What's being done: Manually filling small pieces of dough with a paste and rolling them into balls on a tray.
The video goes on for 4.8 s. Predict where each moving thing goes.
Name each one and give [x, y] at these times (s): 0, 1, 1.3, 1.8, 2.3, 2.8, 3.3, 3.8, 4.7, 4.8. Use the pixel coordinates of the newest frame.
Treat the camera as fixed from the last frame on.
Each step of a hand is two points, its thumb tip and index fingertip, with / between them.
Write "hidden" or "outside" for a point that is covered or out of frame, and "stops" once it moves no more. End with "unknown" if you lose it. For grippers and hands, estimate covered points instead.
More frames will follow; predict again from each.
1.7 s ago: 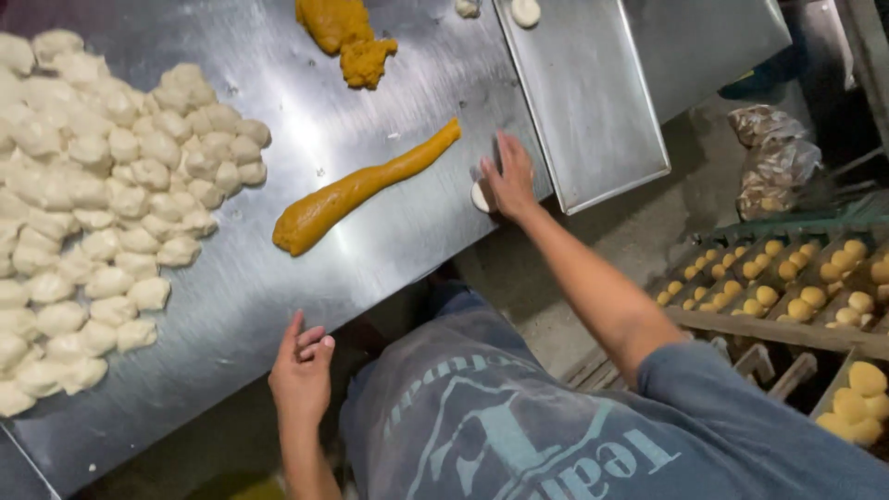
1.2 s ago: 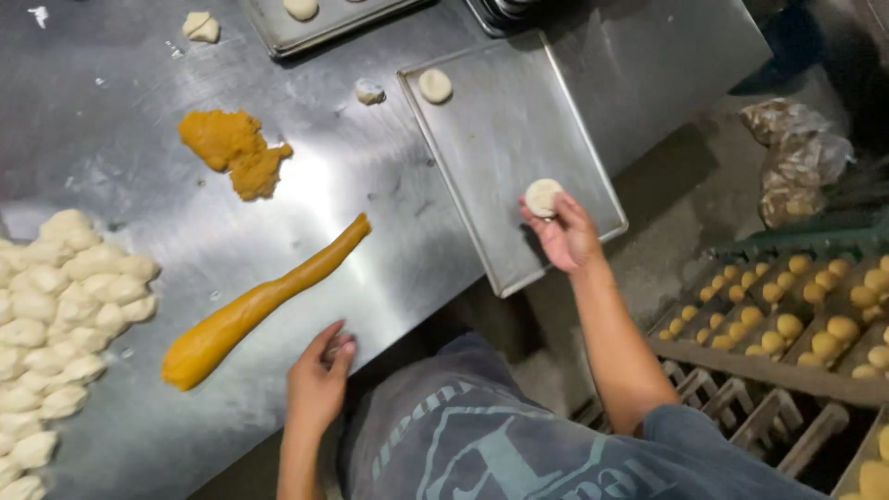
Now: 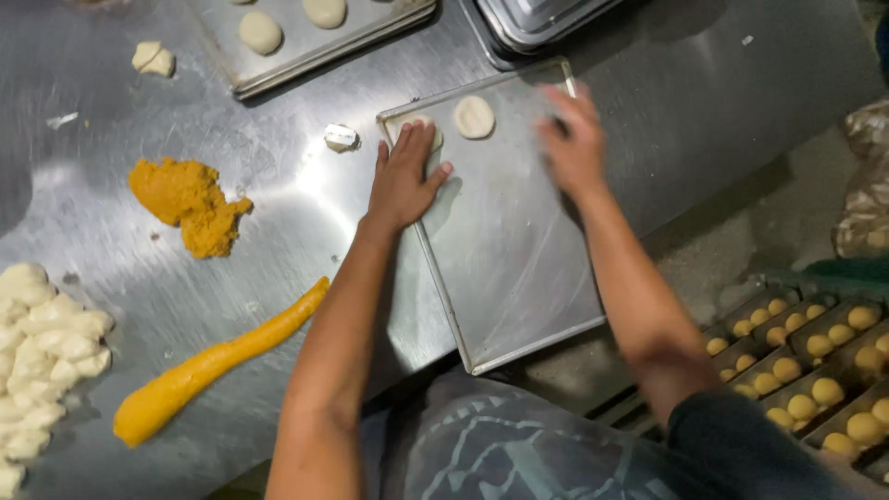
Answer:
white dough piece: hidden hidden hidden [192, 439] [192, 453] [203, 498] [252, 403] [231, 452] [325, 440] [354, 422]
small piece of orange paste: hidden hidden hidden hidden hidden hidden [315, 337] [242, 457] [330, 450] [358, 431]
left hand: [445, 171]/[424, 123] [197, 362]/[201, 346] [31, 375]/outside [177, 439]/[156, 427] [199, 469]/[201, 452] outside/[200, 491] [247, 415]/[250, 390] [220, 462]/[239, 417] [316, 459]/[305, 427] [350, 442]/[332, 407]
right hand: [531, 148]/[534, 114] [647, 283]/[653, 273] [544, 345]/[547, 336] [324, 451]/[321, 420] [327, 327]/[314, 293] [303, 321]/[287, 302] [333, 354]/[320, 332] [253, 465]/[232, 449] [330, 437]/[323, 425] [361, 407]/[356, 397]

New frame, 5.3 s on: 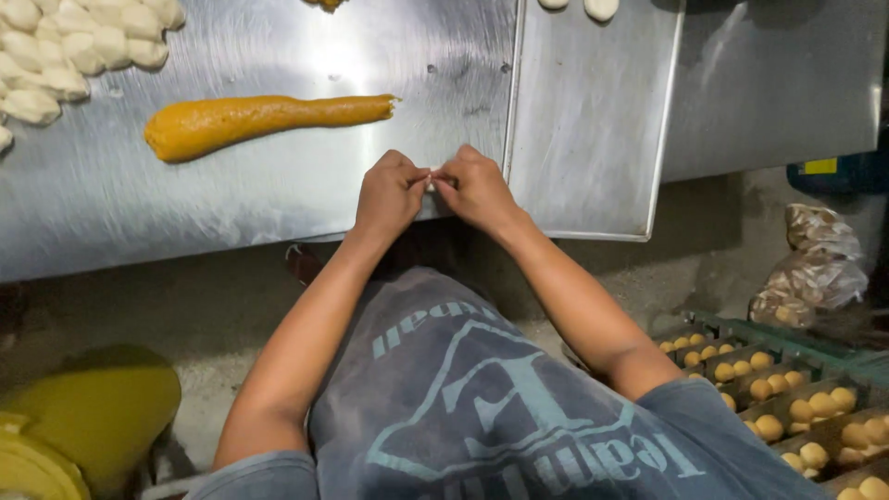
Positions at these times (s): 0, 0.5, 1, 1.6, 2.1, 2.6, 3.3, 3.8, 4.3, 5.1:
white dough piece: [432, 181] [435, 178] [443, 165] [451, 162] [482, 178] [663, 93] [647, 23] [620, 26] stops
white dough piece: hidden hidden hidden hidden hidden [170, 92] [255, 156] [339, 172] [144, 217] [223, 238]
left hand: [428, 181]/[428, 173] [421, 176]/[422, 166] [333, 222]/[342, 194] [181, 210]/[186, 192] [219, 25]/outside [145, 102]/[147, 87] [239, 166]/[240, 153] [331, 169]/[334, 163] [135, 218]/[147, 212] [217, 236]/[224, 230]
right hand: [436, 182]/[435, 174] [442, 187]/[446, 173] [458, 160]/[452, 147] [451, 120]/[486, 91] [488, 181]/[498, 168] [673, 103]/[670, 85] [638, 53]/[651, 14] [341, 190]/[340, 172] [364, 122]/[358, 96] [382, 131]/[366, 124]

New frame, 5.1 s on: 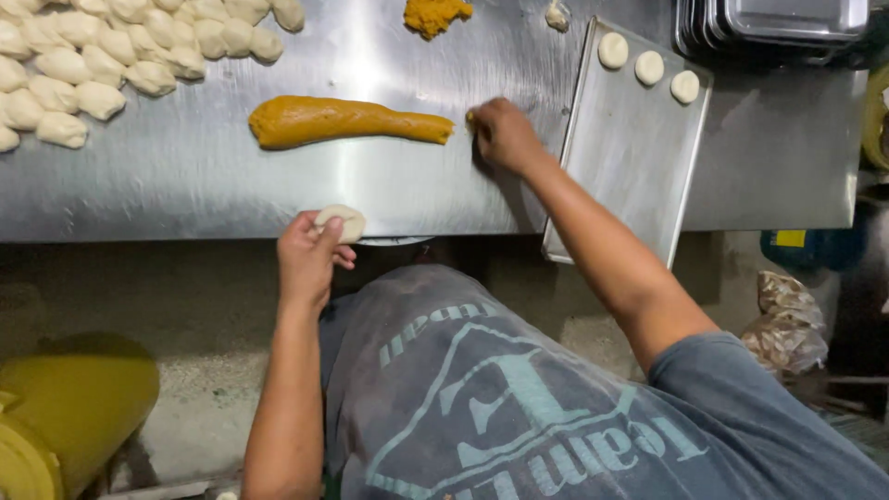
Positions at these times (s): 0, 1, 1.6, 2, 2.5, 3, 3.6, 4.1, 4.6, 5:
white dough piece: [339, 224] [414, 196] [476, 194] [564, 184] [516, 181] [495, 174] [469, 186] [513, 191] [616, 113] [609, 75]
small piece of orange paste: [471, 117] [428, 204] [469, 198] [532, 184] hidden hidden hidden hidden hidden hidden
left hand: [337, 221]/[338, 216] [414, 207]/[429, 186] [466, 199]/[469, 169] [515, 191]/[517, 171] [483, 182]/[482, 179] [473, 189]/[475, 179] [278, 181]/[280, 161] [213, 32]/outside unknown
right hand: [484, 140]/[469, 133] [440, 205]/[436, 190] [477, 205]/[476, 189] [526, 195]/[524, 173] [493, 187]/[489, 180] [499, 201]/[490, 174] [481, 145]/[514, 116] [515, 195]/[536, 192] [606, 127]/[599, 111] [584, 99]/[590, 76]

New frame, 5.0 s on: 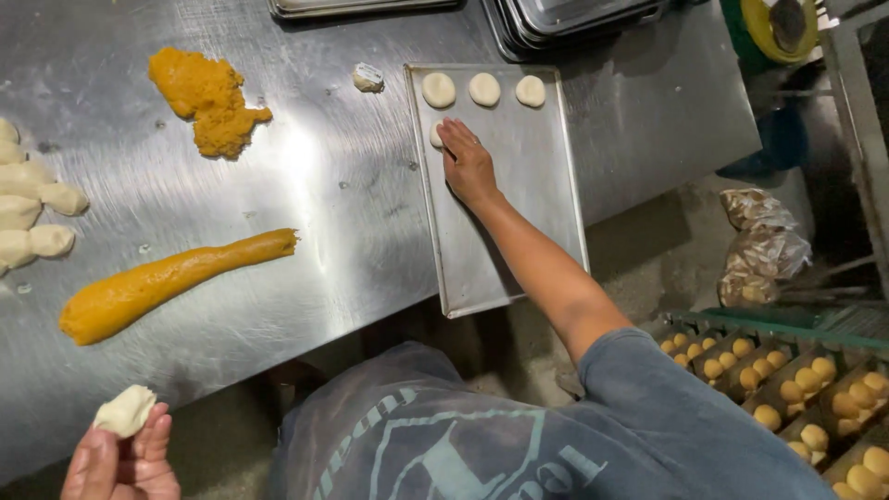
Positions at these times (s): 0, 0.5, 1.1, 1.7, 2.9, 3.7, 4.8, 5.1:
white dough piece: [443, 135] [421, 157] [415, 127] stops
white dough piece: [126, 411] [184, 375] [33, 444] [52, 439] [195, 309] [279, 304] [329, 289] [349, 259]
small piece of orange paste: hidden hidden hidden [280, 223] [211, 298] hidden hidden hidden
left hand: [96, 439]/[117, 420] [182, 382]/[172, 352] [62, 429]/[73, 416] [69, 433]/[84, 409] [184, 326]/[178, 282] [288, 324]/[268, 277] [325, 287]/[326, 281] [244, 355]/[247, 326]
right hand: [446, 148]/[440, 125] [407, 175]/[406, 154] [277, 246]/[273, 230] [296, 238]/[297, 230] [229, 297]/[229, 275] [302, 283]/[299, 271] [348, 289]/[343, 277] [350, 236]/[356, 226]

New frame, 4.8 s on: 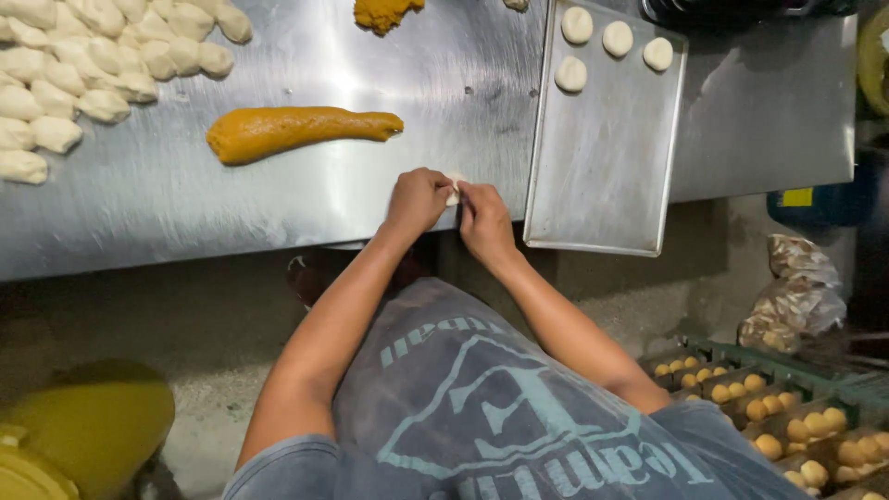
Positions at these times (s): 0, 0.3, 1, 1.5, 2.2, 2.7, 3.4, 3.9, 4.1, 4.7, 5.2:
white dough piece: [454, 189] [459, 176] [464, 186] [607, 150] [590, 75] [612, 72] stops
white dough piece: hidden hidden hidden outside [337, 168] [402, 172] [262, 190] [389, 139] [374, 128] [344, 161] [354, 151]
small piece of orange paste: hidden hidden hidden hidden hidden hidden hidden [402, 116] [393, 138] [350, 161] [357, 148]
left hand: [447, 188]/[446, 184] [375, 219]/[380, 195] [245, 120]/[248, 107] [233, 22]/[228, 5] [343, 181]/[335, 157] [392, 166]/[396, 166] [256, 191]/[268, 184] [375, 143]/[387, 129] [379, 126]/[392, 112] [338, 168]/[344, 137] [361, 164]/[360, 130]
right hand: [465, 197]/[464, 185] [470, 154]/[473, 148] [464, 185]/[486, 172] [632, 151]/[607, 140] [591, 93]/[593, 68] [414, 174]/[413, 170] [397, 117]/[400, 103] [414, 130]/[402, 101] [406, 143]/[386, 119] [363, 157]/[359, 144] [372, 160]/[365, 138]

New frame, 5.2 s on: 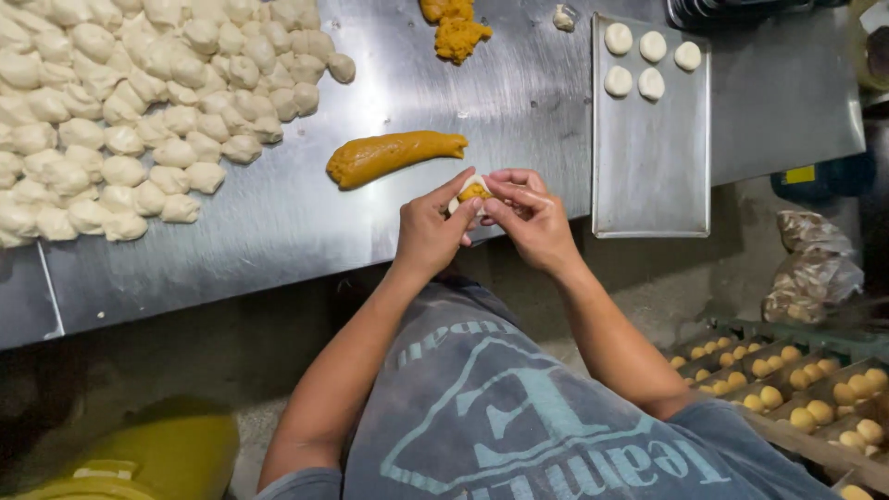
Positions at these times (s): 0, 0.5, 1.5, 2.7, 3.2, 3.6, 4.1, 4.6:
white dough piece: [471, 196] [589, 199] [548, 207] [564, 208] [699, 143] [696, 109] [668, 101] [668, 101]
white dough piece: hidden hidden hidden hidden [248, 203] [308, 203] [395, 202] [285, 243]
small piece of orange paste: [474, 193] [568, 204] hidden hidden hidden hidden hidden hidden
left hand: [481, 208]/[472, 176] [556, 209]/[555, 181] [532, 206]/[526, 202] [235, 167]/[235, 165] [246, 237]/[228, 208] unknown
right hand: [489, 203]/[481, 183] [570, 211]/[567, 186] [550, 212]/[547, 204] [572, 215]/[588, 210] [702, 151]/[690, 138] [683, 123]/[685, 105] [575, 127]/[571, 103] [431, 162]/[428, 142]

